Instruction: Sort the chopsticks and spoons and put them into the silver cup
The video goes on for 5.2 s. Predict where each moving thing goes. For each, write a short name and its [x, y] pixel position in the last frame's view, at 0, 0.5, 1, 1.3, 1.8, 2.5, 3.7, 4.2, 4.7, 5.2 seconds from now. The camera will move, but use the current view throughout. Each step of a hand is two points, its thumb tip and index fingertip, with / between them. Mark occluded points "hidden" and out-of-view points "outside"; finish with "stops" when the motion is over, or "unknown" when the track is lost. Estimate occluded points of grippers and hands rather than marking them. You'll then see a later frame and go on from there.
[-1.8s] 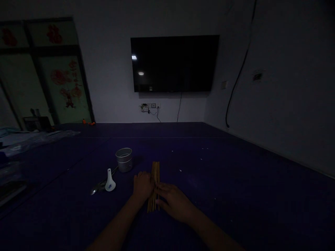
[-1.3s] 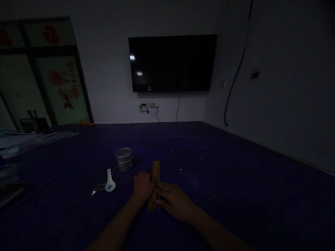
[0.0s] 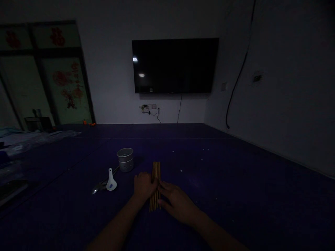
right hand: [159, 203]/[154, 189] [165, 199]/[153, 192] [163, 194]/[157, 191] [164, 194]/[161, 196] [170, 196]/[162, 189] [168, 194]/[159, 188] [160, 197]/[155, 186] [159, 199]/[153, 186] stops

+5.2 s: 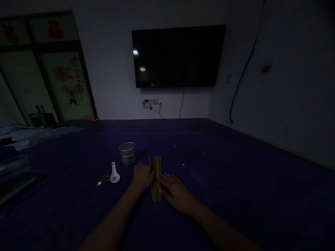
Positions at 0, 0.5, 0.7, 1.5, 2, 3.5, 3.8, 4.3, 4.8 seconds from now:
left hand: [153, 171]/[150, 174] [153, 170]/[150, 174] [156, 169]/[154, 174] [160, 171]/[157, 176] [159, 171]/[157, 175] [158, 170]/[156, 168] stops
right hand: [159, 192]/[156, 179] [160, 192]/[155, 182] [160, 192]/[155, 184] [162, 190]/[158, 188] [162, 189]/[159, 186] [162, 191]/[158, 178] [162, 191]/[158, 178] unknown

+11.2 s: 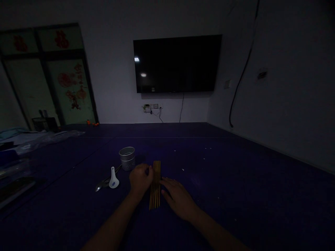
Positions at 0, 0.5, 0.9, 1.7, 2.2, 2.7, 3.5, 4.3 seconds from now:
white ceramic spoon: [114, 179] hidden hidden hidden [118, 156] [165, 177] [167, 180] [166, 180]
left hand: [149, 167]/[150, 170] [115, 168]/[110, 167] [116, 169]/[113, 167] [116, 167]/[116, 166] [125, 161]/[124, 152] [165, 180]/[167, 174] [165, 180]/[165, 185] [164, 180]/[164, 186]
right hand: [162, 192]/[157, 182] [169, 183]/[163, 177] [169, 184]/[163, 179] [169, 184]/[162, 179] [169, 184]/[163, 176] [167, 189]/[160, 186] [168, 182]/[163, 177] [169, 186]/[163, 184]

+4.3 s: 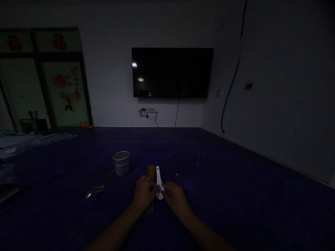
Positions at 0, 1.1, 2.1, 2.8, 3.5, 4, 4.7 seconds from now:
metal spoon: [95, 190] [95, 190] [95, 190] [95, 190] [95, 190] [95, 184] [149, 176]
left hand: [158, 185]/[158, 191] [157, 186]/[157, 191] [157, 186]/[157, 189] [112, 174]/[112, 176] [105, 177]/[108, 180] [102, 176]/[104, 178] [148, 172]/[151, 170]
right hand: [162, 191]/[157, 189] [162, 192]/[157, 192] [162, 192]/[157, 192] [164, 185]/[158, 185] [163, 186]/[157, 186] [164, 187]/[157, 185] [162, 186]/[157, 178]

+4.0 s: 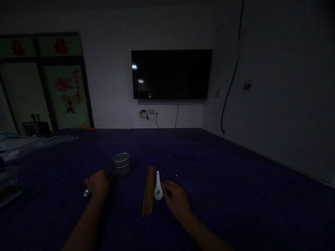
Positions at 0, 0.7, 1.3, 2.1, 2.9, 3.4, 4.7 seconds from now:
metal spoon: [95, 185] [147, 177] [152, 175] [156, 176] [167, 183] stops
left hand: [102, 177]/[105, 180] [147, 174]/[151, 171] [155, 175]/[157, 176] [158, 178]/[161, 182] [153, 181]/[153, 186] [154, 182]/[153, 188] [154, 184]/[154, 189]
right hand: [163, 188]/[157, 187] [161, 187]/[156, 179] [163, 187]/[157, 187] [161, 189]/[157, 192] [172, 189]/[167, 193] [173, 190]/[167, 193] [170, 192]/[164, 196]

